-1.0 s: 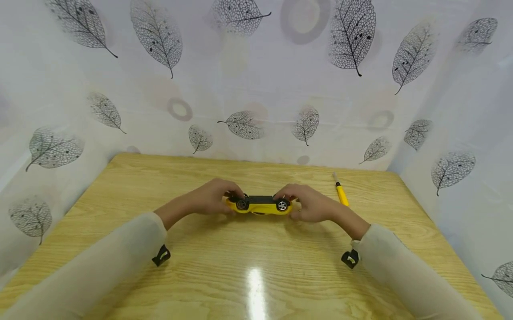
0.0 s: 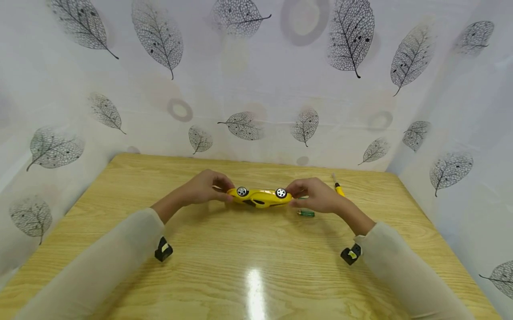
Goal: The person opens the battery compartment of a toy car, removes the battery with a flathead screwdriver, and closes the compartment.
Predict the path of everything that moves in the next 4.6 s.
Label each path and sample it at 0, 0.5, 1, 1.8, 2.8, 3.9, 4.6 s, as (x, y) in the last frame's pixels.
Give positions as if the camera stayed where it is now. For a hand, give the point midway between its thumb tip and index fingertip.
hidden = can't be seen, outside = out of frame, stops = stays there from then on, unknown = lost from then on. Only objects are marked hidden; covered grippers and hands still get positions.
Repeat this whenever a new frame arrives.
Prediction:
yellow toy car: (261, 198) (260, 197) (259, 197) (260, 191) stops
left hand: (233, 195) (231, 191) (231, 191) (233, 183) (235, 178) (238, 178) (244, 189)
right hand: (286, 199) (287, 196) (287, 196) (286, 184) (285, 180) (279, 182) (272, 192)

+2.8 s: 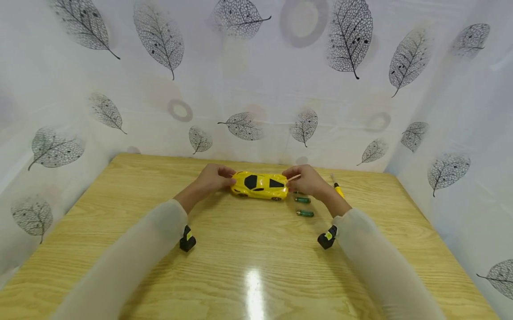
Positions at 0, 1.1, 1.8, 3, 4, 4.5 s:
yellow toy car: (260, 186) (259, 187) (259, 187) (260, 193) (262, 200) (262, 201)
left hand: (235, 178) (238, 178) (244, 189) (242, 191) (251, 189) (250, 186)
right hand: (284, 179) (279, 182) (272, 192) (268, 206) (268, 210) (269, 214)

